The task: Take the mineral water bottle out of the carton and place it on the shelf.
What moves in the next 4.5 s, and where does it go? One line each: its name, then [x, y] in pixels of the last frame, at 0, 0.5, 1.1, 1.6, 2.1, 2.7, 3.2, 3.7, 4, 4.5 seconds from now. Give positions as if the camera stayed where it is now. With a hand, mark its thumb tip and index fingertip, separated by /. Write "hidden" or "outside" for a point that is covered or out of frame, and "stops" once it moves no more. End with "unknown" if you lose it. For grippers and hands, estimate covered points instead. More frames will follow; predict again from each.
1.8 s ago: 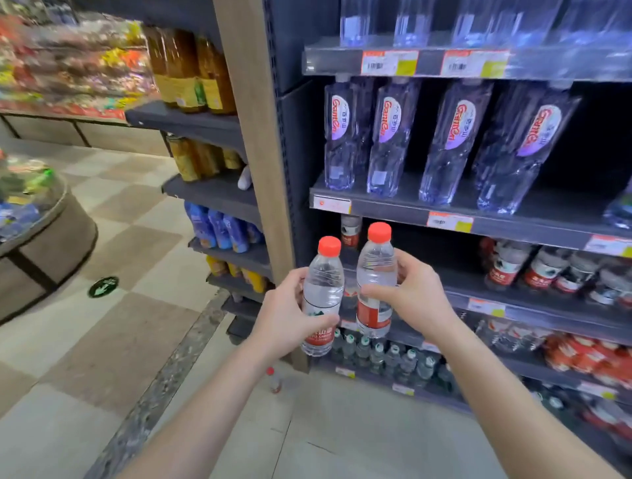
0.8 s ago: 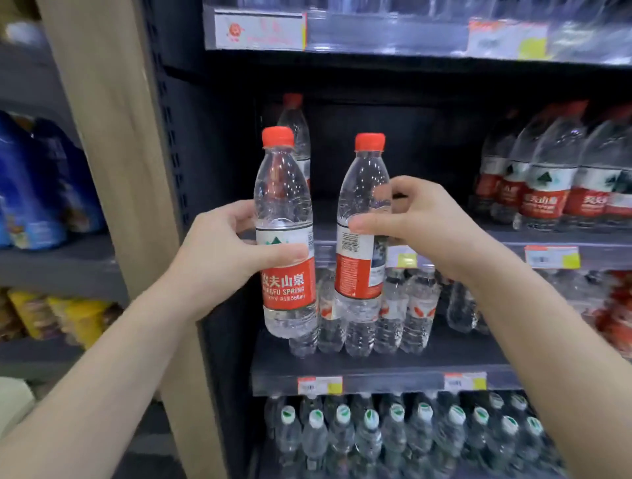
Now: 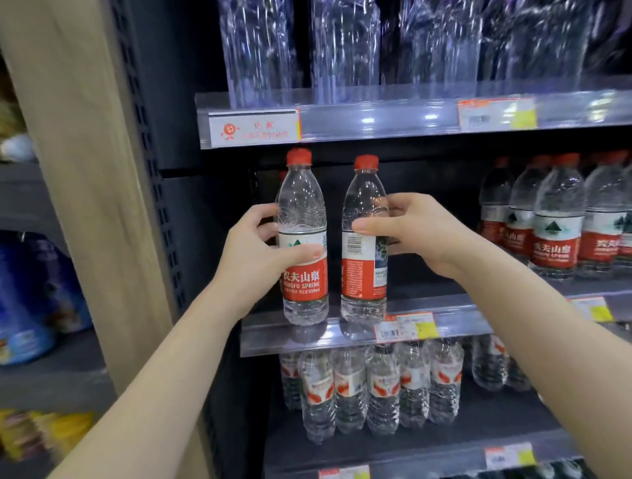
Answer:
red-capped mineral water bottle: [303, 239] [291, 243] [299, 244] [285, 243] [291, 244] stops
red-capped mineral water bottle: [364, 242] [345, 233] [335, 229] [336, 226] stops
left hand: [319, 255]/[291, 210] [308, 255]/[278, 213] [314, 253]/[280, 211] [299, 252]/[264, 209] [305, 257]/[272, 212] [305, 257]/[270, 212] [302, 261]/[272, 222] [305, 264]/[259, 223] [385, 298]/[379, 253] [500, 314]/[464, 262]
right hand: [353, 227]/[357, 216] [329, 228]/[342, 206] [323, 224]/[334, 210] [325, 223]/[331, 203] [324, 223]/[327, 202] [325, 224]/[335, 208] [328, 232]/[338, 203] [332, 247]/[354, 210] [391, 266]/[383, 239] [553, 262]/[523, 230]

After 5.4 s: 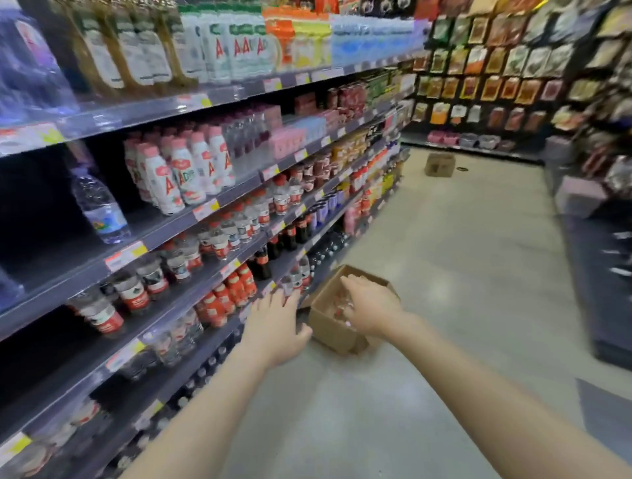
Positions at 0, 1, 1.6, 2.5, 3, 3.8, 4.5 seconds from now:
red-capped mineral water bottle: hidden [350, 308] [350, 308] [350, 308] [345, 314] [334, 263] [352, 165]
red-capped mineral water bottle: hidden [353, 297] [353, 297] [353, 297] [347, 302] [339, 255] [355, 153]
left hand: [306, 322]/[295, 289] [359, 248]/[346, 246] [351, 265]/[343, 271] [349, 319]/[337, 320] [350, 323]/[338, 328] [341, 277]/[326, 276] [340, 187]/[319, 177]
right hand: [347, 307]/[345, 287] [398, 228]/[392, 227] [367, 248]/[368, 251] [351, 313]/[352, 312] [351, 320]/[348, 314] [339, 278]/[338, 271] [338, 172]/[328, 159]

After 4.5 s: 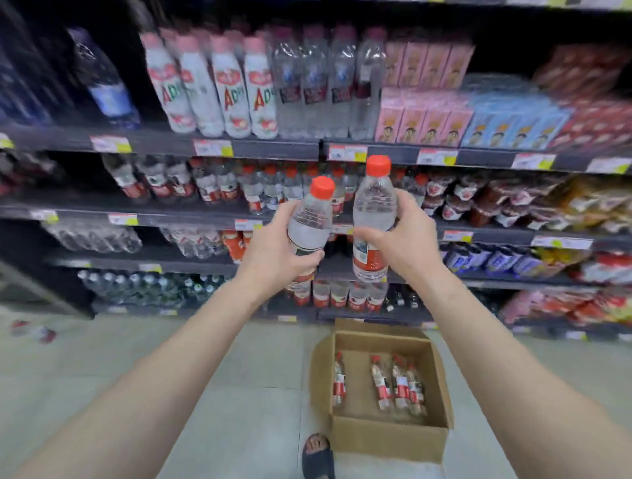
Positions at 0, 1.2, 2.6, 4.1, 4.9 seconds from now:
red-capped mineral water bottle: [308, 237] outside outside outside outside
red-capped mineral water bottle: [373, 220] outside outside [20, 158] outside
left hand: [324, 255]/[307, 207] outside outside outside [2, 179]/outside
right hand: [351, 227]/[379, 190] outside outside/[1, 171] [10, 161]/[27, 145] outside

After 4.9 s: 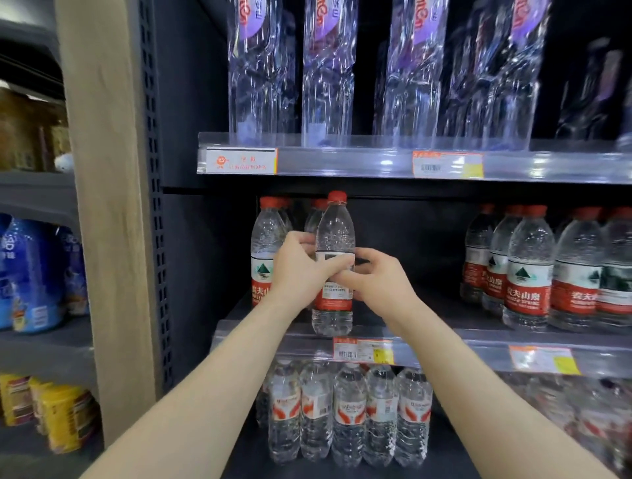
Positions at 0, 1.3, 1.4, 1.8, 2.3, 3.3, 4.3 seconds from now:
red-capped mineral water bottle: [334, 265] [315, 262] stops
left hand: [354, 260]/[319, 238] [323, 280]/[311, 254] [321, 280]/[302, 253] [326, 315]/[319, 284] [391, 400]/[385, 348] unknown
right hand: [331, 274]/[337, 255] [307, 276]/[319, 257] [308, 277]/[319, 260] [366, 295]/[362, 268] [432, 358]/[428, 312] unknown

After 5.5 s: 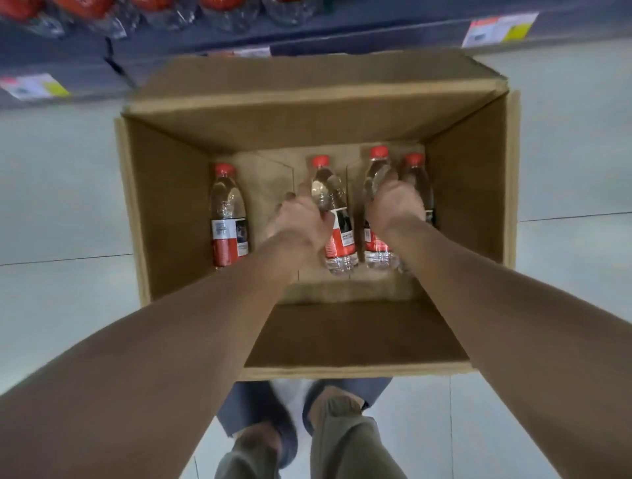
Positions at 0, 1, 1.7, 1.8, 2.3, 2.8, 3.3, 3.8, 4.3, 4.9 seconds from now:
red-capped mineral water bottle: [333, 215] [248, 191] hidden hidden hidden hidden hidden hidden hidden hidden
red-capped mineral water bottle: [380, 208] [329, 170] hidden hidden hidden hidden hidden hidden hidden hidden
left hand: [326, 211]/[304, 202] [276, 215]/[229, 139] unknown
right hand: [382, 204]/[397, 186] [291, 180]/[340, 140] unknown

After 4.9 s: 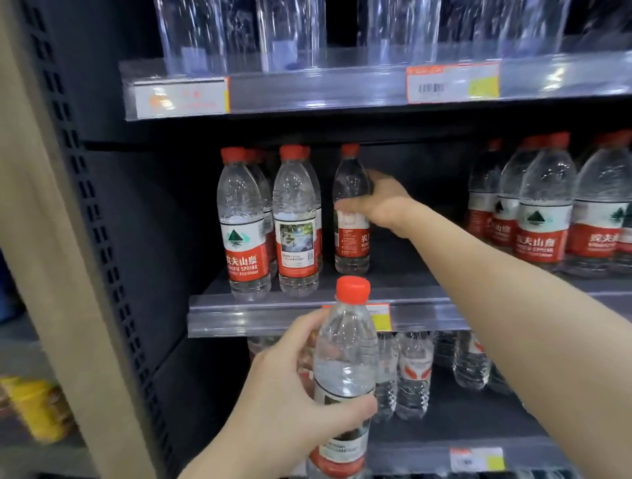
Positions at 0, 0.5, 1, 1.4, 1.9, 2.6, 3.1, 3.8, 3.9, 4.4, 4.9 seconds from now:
red-capped mineral water bottle: [345, 385] [349, 387] [347, 364] [364, 244] [370, 204] [355, 218] [349, 216] [350, 215] [350, 215] [350, 215] hidden
red-capped mineral water bottle: [352, 209] [345, 207] [339, 192] [339, 192] [339, 192] [339, 192] hidden hidden hidden hidden hidden
left hand: [372, 411]/[349, 315] [374, 413]/[347, 317] [384, 378]/[345, 279] [394, 242]/[337, 204] [375, 186]/[336, 155] [348, 216]/[339, 213] [341, 216]/[336, 214] [401, 305]/[393, 268] [421, 337]/[401, 296] outside unknown
right hand: [335, 205]/[344, 183] [330, 206]/[340, 180] [344, 189]/[377, 167] [374, 266]/[363, 201] [362, 214]/[375, 159] [353, 221]/[368, 183] [347, 219]/[366, 183] [420, 269]/[416, 229] [447, 283]/[437, 246] outside unknown

